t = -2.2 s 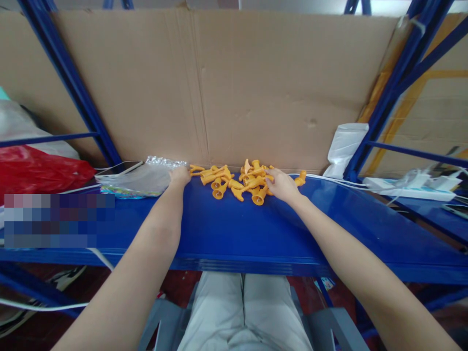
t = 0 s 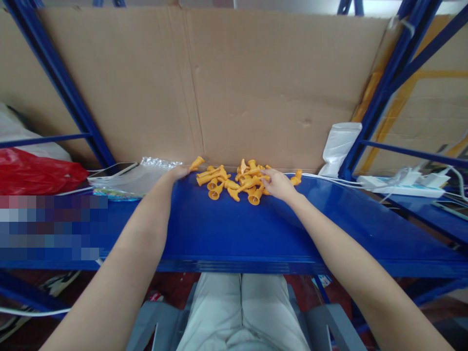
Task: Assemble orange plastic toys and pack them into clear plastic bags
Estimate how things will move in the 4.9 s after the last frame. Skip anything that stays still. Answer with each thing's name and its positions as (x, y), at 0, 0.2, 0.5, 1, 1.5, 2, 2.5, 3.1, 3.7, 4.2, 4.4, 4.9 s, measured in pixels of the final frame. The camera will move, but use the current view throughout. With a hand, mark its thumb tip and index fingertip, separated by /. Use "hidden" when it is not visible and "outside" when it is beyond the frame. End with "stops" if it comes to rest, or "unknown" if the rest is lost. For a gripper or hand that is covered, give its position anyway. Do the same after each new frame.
orange plastic horn-shaped tube: (196, 164) (196, 164) (206, 162) (248, 174) (252, 171) (257, 168) (256, 171) (255, 171) (255, 171) (257, 170) (260, 175) (262, 172)
left hand: (195, 171)/(195, 174) (196, 170)/(195, 174) (197, 167)/(195, 168) (235, 174)/(238, 174) (235, 169)/(234, 159) (241, 172)/(237, 174) (236, 173)/(234, 169) (235, 173)/(234, 170) (235, 174)/(231, 175) (232, 170)/(231, 166) (235, 173)/(236, 168) (240, 174)/(239, 169)
right hand: (262, 178)/(255, 171) (263, 178)/(257, 171) (262, 178)/(256, 171) (256, 171)/(254, 170) (256, 169)/(255, 171) (261, 160)/(260, 159) (261, 167)/(263, 173) (258, 168)/(260, 173) (258, 168)/(260, 170) (259, 162)/(262, 172) (261, 158)/(261, 175) (267, 162)/(273, 175)

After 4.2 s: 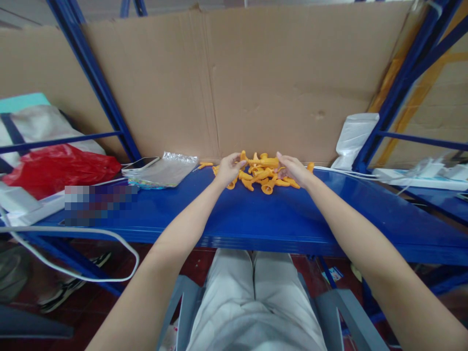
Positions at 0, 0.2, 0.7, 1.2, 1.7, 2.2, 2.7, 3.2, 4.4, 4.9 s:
orange plastic horn-shaped tube: (271, 161) (273, 166) (274, 163) (274, 163) (273, 163) (268, 161) (270, 158) (277, 156) (324, 169) (321, 172)
left hand: (247, 161)/(245, 158) (250, 164)/(250, 159) (254, 164)/(253, 161) (256, 164)/(254, 163) (256, 165)/(252, 168) (247, 160)/(244, 158) (246, 161)/(244, 160) (244, 156)/(239, 160) stops
right hand: (273, 153)/(274, 163) (274, 149)/(274, 166) (280, 154)/(285, 165) (282, 154)/(285, 164) (278, 156)/(281, 165) (269, 157)/(272, 162) (270, 163)/(270, 154) (281, 164)/(279, 153) (318, 175)/(322, 171) (316, 177)/(319, 175)

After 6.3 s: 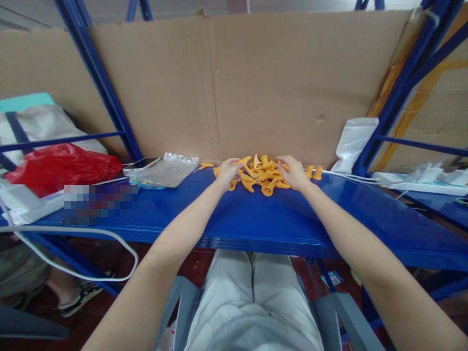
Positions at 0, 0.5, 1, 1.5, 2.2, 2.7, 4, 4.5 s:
orange plastic T-shaped handle: (244, 162) (248, 165) hidden hidden (232, 146) (207, 167) hidden (209, 163)
left hand: (243, 164)/(242, 160) (246, 163)/(246, 162) (263, 176)/(260, 178) (264, 179)/(263, 182) (229, 161)/(231, 162) (207, 171)/(210, 170) unknown
right hand: (278, 164)/(273, 158) (251, 187)/(243, 176) (263, 172)/(257, 165) (263, 176)/(256, 166) (264, 175)/(256, 161) (263, 178)/(255, 166) (264, 179)/(255, 170) (264, 179)/(255, 171)

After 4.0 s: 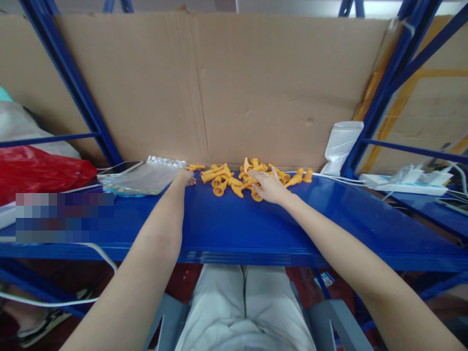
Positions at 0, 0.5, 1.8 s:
orange plastic T-shaped handle: hidden (197, 167) (226, 155)

